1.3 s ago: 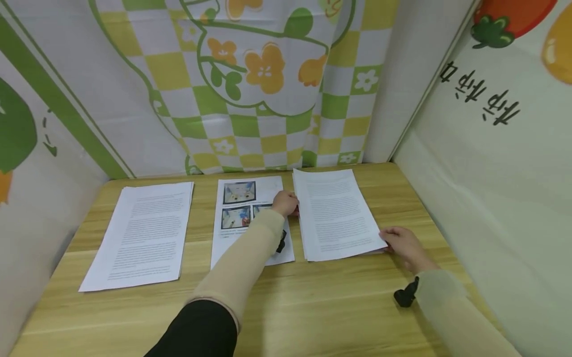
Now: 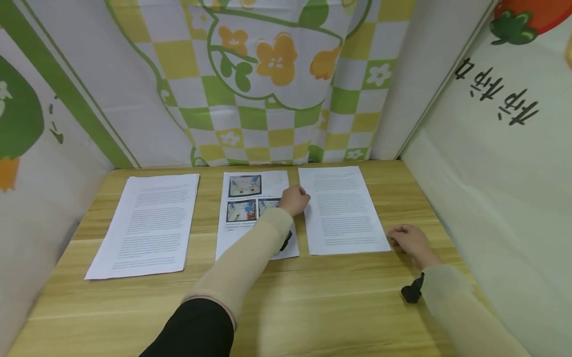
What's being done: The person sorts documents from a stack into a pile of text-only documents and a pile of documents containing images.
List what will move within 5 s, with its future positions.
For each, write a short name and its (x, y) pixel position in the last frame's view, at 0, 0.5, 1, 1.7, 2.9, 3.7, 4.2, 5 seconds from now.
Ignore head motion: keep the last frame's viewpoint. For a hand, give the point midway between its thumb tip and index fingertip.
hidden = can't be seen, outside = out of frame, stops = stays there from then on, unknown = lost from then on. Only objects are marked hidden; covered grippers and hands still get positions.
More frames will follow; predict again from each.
left hand: (310, 195) (281, 185) (236, 184) (166, 197) (114, 227) (116, 228) (114, 226) (121, 230)
right hand: (392, 232) (357, 211) (327, 204) (285, 204) (199, 238) (189, 243) (193, 238) (199, 238)

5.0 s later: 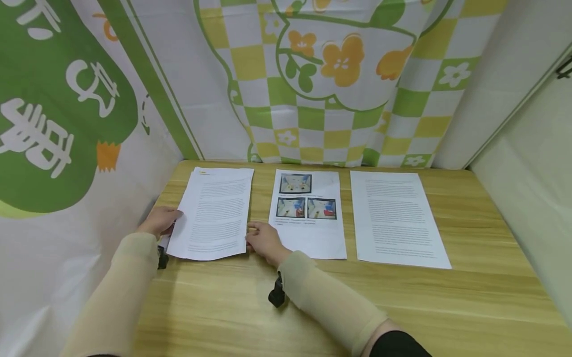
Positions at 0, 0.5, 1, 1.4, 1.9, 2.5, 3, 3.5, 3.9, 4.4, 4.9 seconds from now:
text-only paper sheet: (214, 212) (222, 225) (225, 221) (232, 211) (256, 206) (289, 206) (316, 210) (338, 213) (361, 213) (380, 218) (388, 220)
left hand: (187, 214) (193, 213) (195, 210) (201, 202) (224, 198) (255, 194) (280, 194) (301, 196) (321, 194) (341, 197) (352, 208)
right hand: (252, 229) (265, 233) (273, 232) (285, 229) (309, 232) (339, 235) (367, 239) (389, 243) (410, 247) (431, 252) (440, 253)

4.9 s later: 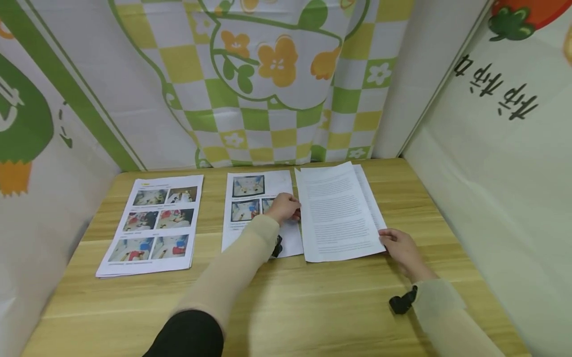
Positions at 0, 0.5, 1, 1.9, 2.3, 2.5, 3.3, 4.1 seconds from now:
left hand: (304, 203) (312, 208) (314, 209) (310, 209) (291, 202) (271, 198) (181, 199) (128, 223)
right hand: (382, 235) (391, 229) (392, 224) (395, 229) (374, 221) (358, 220) (293, 220) (217, 224)

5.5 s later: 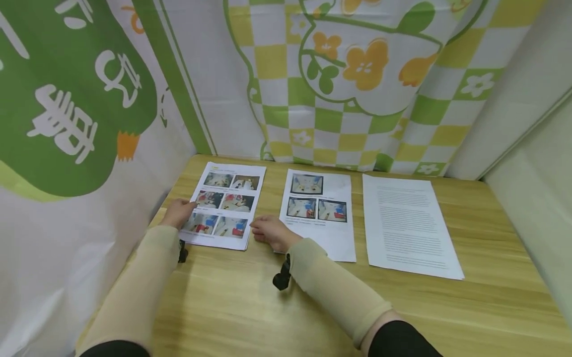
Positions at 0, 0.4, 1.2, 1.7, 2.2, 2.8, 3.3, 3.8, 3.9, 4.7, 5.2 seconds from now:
paper sheet with six photos: (223, 202) (225, 203) (229, 203) (228, 204) (231, 217) (241, 208) (257, 207) (278, 207) (283, 205) (309, 211) (318, 212)
left hand: (197, 204) (199, 202) (205, 199) (207, 203) (208, 202) (211, 197) (226, 196) (247, 191) (252, 189) (280, 191) (291, 192)
right hand: (256, 222) (254, 222) (261, 218) (262, 225) (270, 230) (289, 232) (308, 236) (326, 241) (330, 241) (353, 248) (363, 243)

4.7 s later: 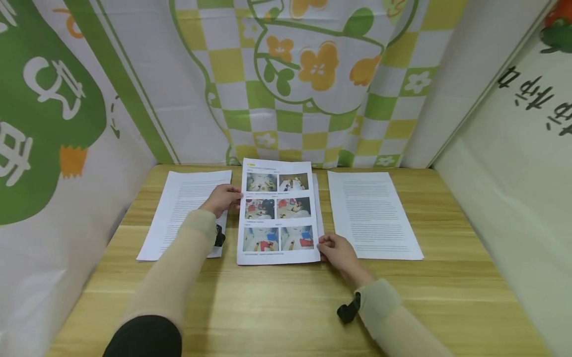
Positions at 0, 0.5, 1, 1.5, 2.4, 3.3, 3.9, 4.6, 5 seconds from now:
paper sheet with six photos: (278, 211) (287, 212) stops
left hand: (248, 194) (259, 194) (260, 197) (259, 196) (218, 195) (163, 206) (159, 216) stops
right hand: (322, 243) (331, 237) (333, 237) (332, 238) (305, 232) (253, 228) (230, 230) (225, 235) (225, 234)

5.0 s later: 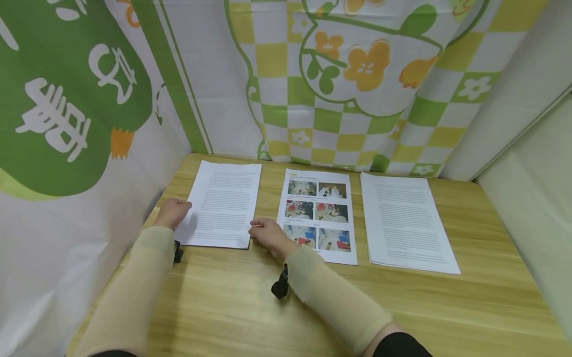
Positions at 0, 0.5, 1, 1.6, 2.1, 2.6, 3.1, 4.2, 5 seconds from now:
text-only paper sheet: (222, 203) (222, 204) (226, 205) (227, 220) (236, 229) (253, 219) (264, 216) (302, 213) (332, 212)
right hand: (254, 228) (251, 228) (265, 218) (269, 223) (281, 234) (304, 232) (316, 240) (356, 243) (385, 249)

